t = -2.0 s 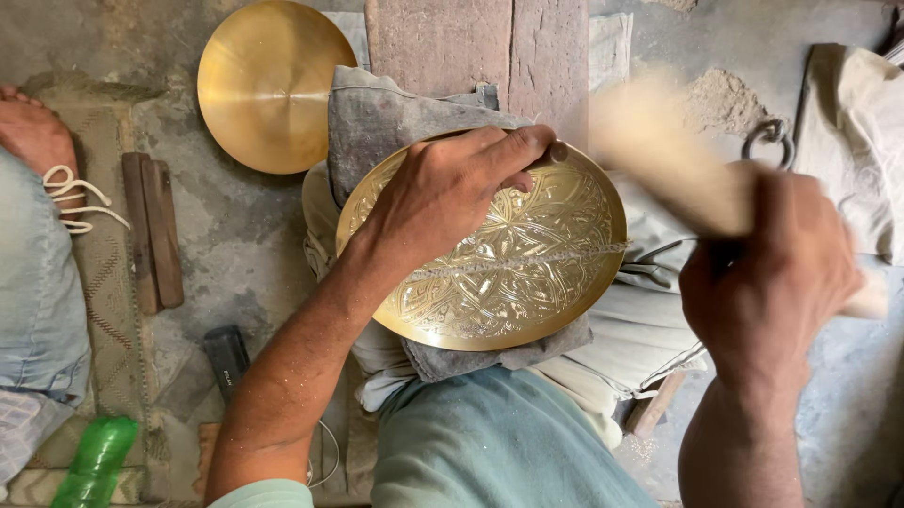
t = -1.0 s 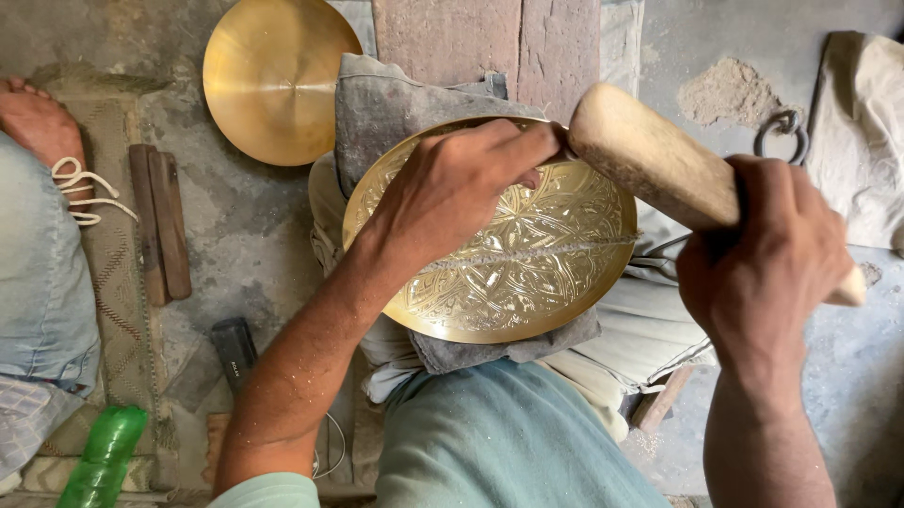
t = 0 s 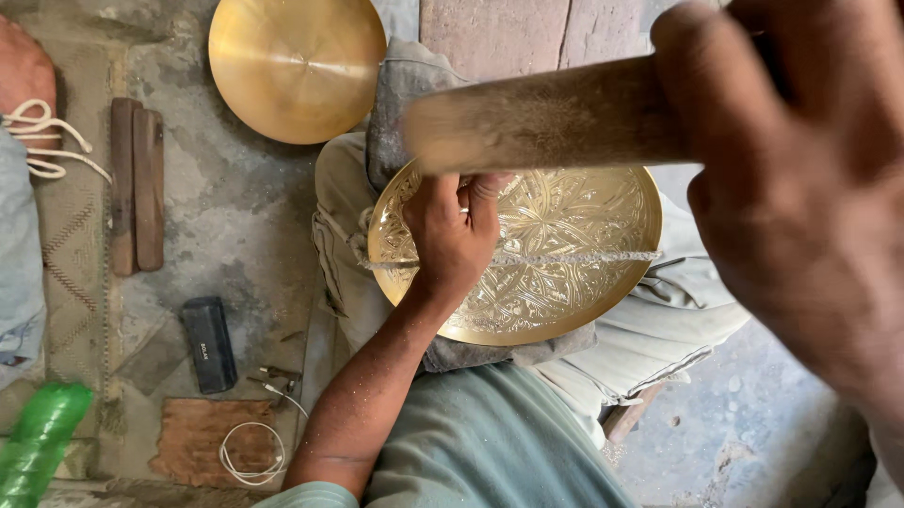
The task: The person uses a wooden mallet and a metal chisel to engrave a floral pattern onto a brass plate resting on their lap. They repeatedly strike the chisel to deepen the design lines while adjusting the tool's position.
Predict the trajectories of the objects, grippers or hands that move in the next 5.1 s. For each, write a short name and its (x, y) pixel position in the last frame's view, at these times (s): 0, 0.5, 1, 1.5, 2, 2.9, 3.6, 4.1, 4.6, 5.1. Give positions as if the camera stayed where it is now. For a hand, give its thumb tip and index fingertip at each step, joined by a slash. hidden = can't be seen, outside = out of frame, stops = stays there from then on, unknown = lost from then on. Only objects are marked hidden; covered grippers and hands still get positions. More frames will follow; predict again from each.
wooden mallet stick: (664, 106) (666, 94) (697, 141) (785, 85) (731, 75) (883, 186) (853, 191) (836, 187) (798, 174) (801, 178)
wooden-handled metal chisel: hidden hidden hidden hidden (505, 140) (611, 138) (637, 134) (610, 128) (612, 140) (621, 129)
left hand: (501, 166)/(485, 160) (511, 162)/(496, 154) (509, 166)/(495, 163) (525, 157)/(512, 138) (534, 154)/(515, 149) (568, 145)/(620, 113) (581, 142)/(637, 117) (580, 147)/(610, 114) (574, 149)/(611, 131) (573, 142)/(617, 119)
right hand: (740, 124)/(699, 59) (757, 111)/(701, 46) (787, 120)/(741, 54) (797, 113)/(758, 47) (783, 104)/(753, 50) (831, 207)/(850, 169) (796, 210)/(831, 160) (820, 212)/(848, 165) (810, 200)/(827, 156) (775, 211)/(821, 150)

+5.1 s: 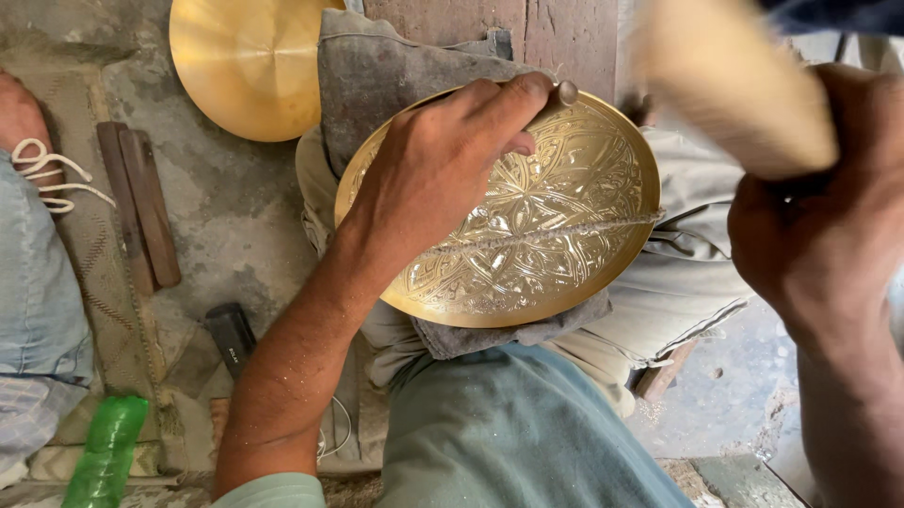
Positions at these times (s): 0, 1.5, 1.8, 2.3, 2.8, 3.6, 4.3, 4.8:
wooden mallet stick: (780, 127) (496, 54) (524, 60) (748, 116) (760, 110) (822, 164) (742, 288) (733, 334)
wooden-handled metal chisel: (554, 102) hidden hidden (468, 113) (519, 109) (424, 135) (269, 321) (329, 340)
left hand: (504, 124)/(543, 92) (419, 148)/(411, 149) (435, 150)/(421, 148) (475, 132)/(460, 75) (498, 128)/(526, 78) (457, 155)/(429, 126) (292, 319)/(256, 306) (340, 339)/(316, 310)
right hand: (753, 169)/(799, 90) (595, 21)/outside (606, 66)/outside (717, 153)/(757, 58) (795, 135)/(827, 64) (771, 179)/(821, 122) (702, 282)/(734, 272) (695, 335)/(733, 322)

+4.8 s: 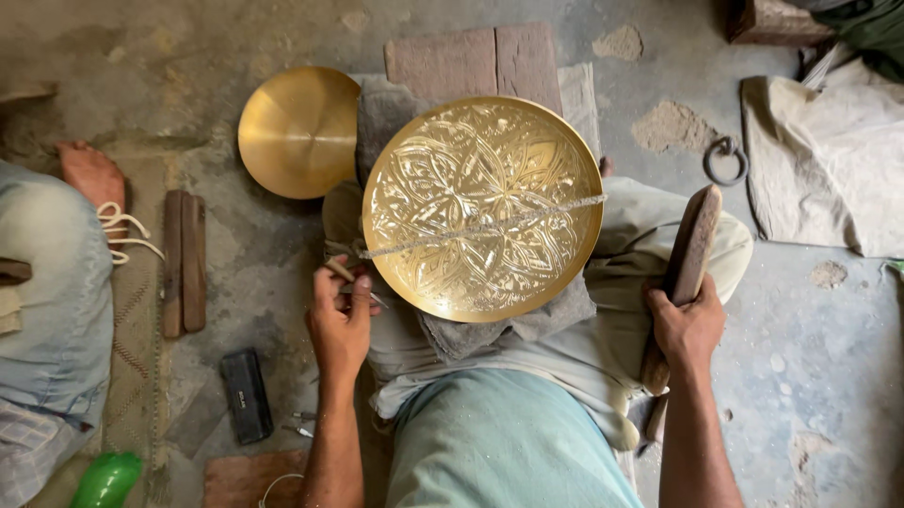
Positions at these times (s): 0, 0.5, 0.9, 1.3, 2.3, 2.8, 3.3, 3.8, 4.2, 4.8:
wooden mallet stick: (682, 282) (685, 284) (673, 268) (670, 242) (662, 236) (675, 239) (676, 219) (670, 219) (671, 225) (685, 227)
wooden-handled metal chisel: (353, 279) (351, 266) (327, 227) (280, 176) hidden hidden hidden hidden hidden hidden
wooden-handled metal chisel: hidden hidden hidden hidden hidden hidden hidden hidden (302, 244) (449, 74)
left hand: (363, 274)/(345, 257) (367, 269)/(348, 246) (333, 224)/(311, 206) (287, 162)/(266, 154) (363, 292)/(359, 283) (359, 304)/(351, 282) (347, 283)/(335, 273) (343, 245)/(339, 237) (266, 227)/(265, 224) (468, 69)/(451, 63)
right hand: (652, 286)/(681, 276) (654, 291)/(683, 285) (642, 272)/(675, 271) (639, 251)/(671, 248) (630, 243)/(662, 233) (640, 247)/(671, 239) (645, 226)/(673, 219) (637, 224)/(666, 214) (637, 229)/(667, 221) (650, 232)/(667, 227)

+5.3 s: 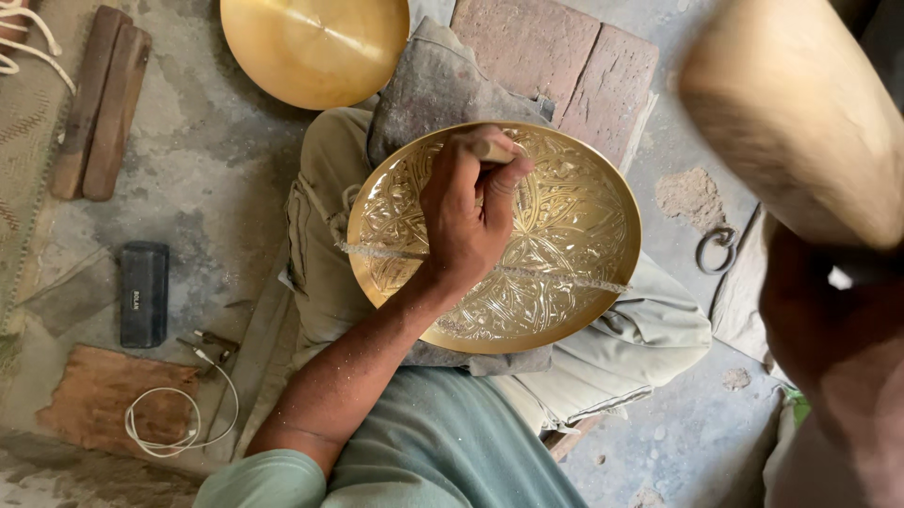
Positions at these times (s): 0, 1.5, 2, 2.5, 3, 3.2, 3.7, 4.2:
wooden mallet stick: (833, 190) (661, 54) (662, 57) (670, 52) outside outside outside (742, 33)
wooden-handled metal chisel: (499, 154) (510, 156) (513, 150) (516, 144) (520, 136) (521, 137) stops
left hand: (526, 154)/(515, 153) (529, 155)/(516, 150) (534, 150)/(517, 142) (541, 146)/(529, 147) (547, 147)/(524, 149) (546, 146)/(528, 148) stops
right hand: (736, 264)/(808, 192) (744, 65)/outside (735, 53)/outside (762, 62)/outside (763, 32)/outside (781, 36)/outside (783, 50)/outside (787, 57)/outside

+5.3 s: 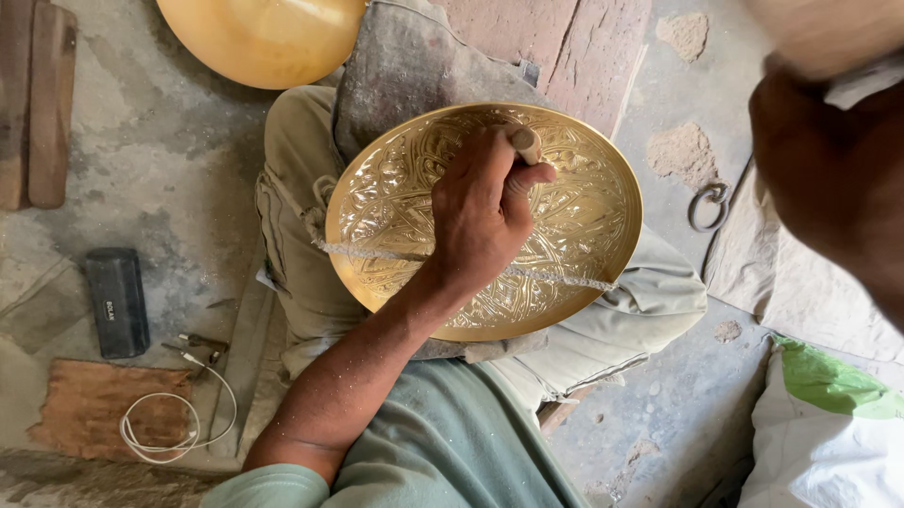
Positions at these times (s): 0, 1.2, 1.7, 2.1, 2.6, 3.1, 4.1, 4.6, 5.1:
wooden mallet stick: (840, 31) (847, 61) (846, 63) (760, 94) (750, 111) (738, 132) (743, 155) (754, 172) (718, 282)
wooden-handled metal chisel: (527, 150) (538, 153) (539, 159) (542, 168) hidden hidden hidden hidden (533, 215)
left hand: (551, 158)/(532, 153) (556, 164)/(543, 153) (558, 168)/(542, 162) (560, 172)/(548, 153) (551, 186)/(546, 178) (543, 194)/(550, 180) (546, 201)/(553, 198) (534, 203)/(547, 200) (544, 217)/(552, 204)
right hand: (775, 91)/(743, 17) (786, 103)/(759, 42) (802, 103)/(773, 49) (804, 102)/(790, 53) (799, 133)/(787, 71) (774, 147)/(786, 85) (778, 173)/(788, 114) (783, 195)/(799, 131) (737, 292)/(747, 265)

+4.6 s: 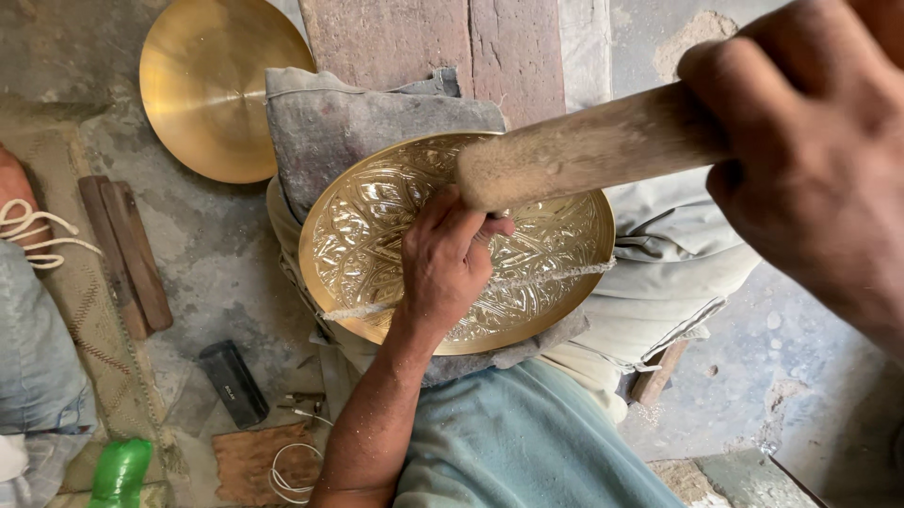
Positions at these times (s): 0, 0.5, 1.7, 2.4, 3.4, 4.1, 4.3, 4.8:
wooden mallet stick: (678, 127) (715, 241) (600, 432) (760, 370) (680, 227) (701, 188) (589, 156) (599, 152)
wooden-handled metal chisel: hidden (480, 242) (248, 410) (396, 281) (469, 227) (469, 220) (467, 214) (470, 207)
left hand: (493, 219)/(499, 214) (494, 237)/(491, 226) (255, 383)/(230, 381) (422, 290)/(398, 275) (509, 215)/(487, 211) (503, 215)/(482, 215) stops
right hand: (731, 136)/(699, 71) (744, 244)/(738, 215) (571, 413)/(611, 379) (713, 396)/(747, 333) (722, 245)/(755, 159) (712, 174)/(672, 127) (693, 178)/(680, 131) (675, 183)/(684, 133)

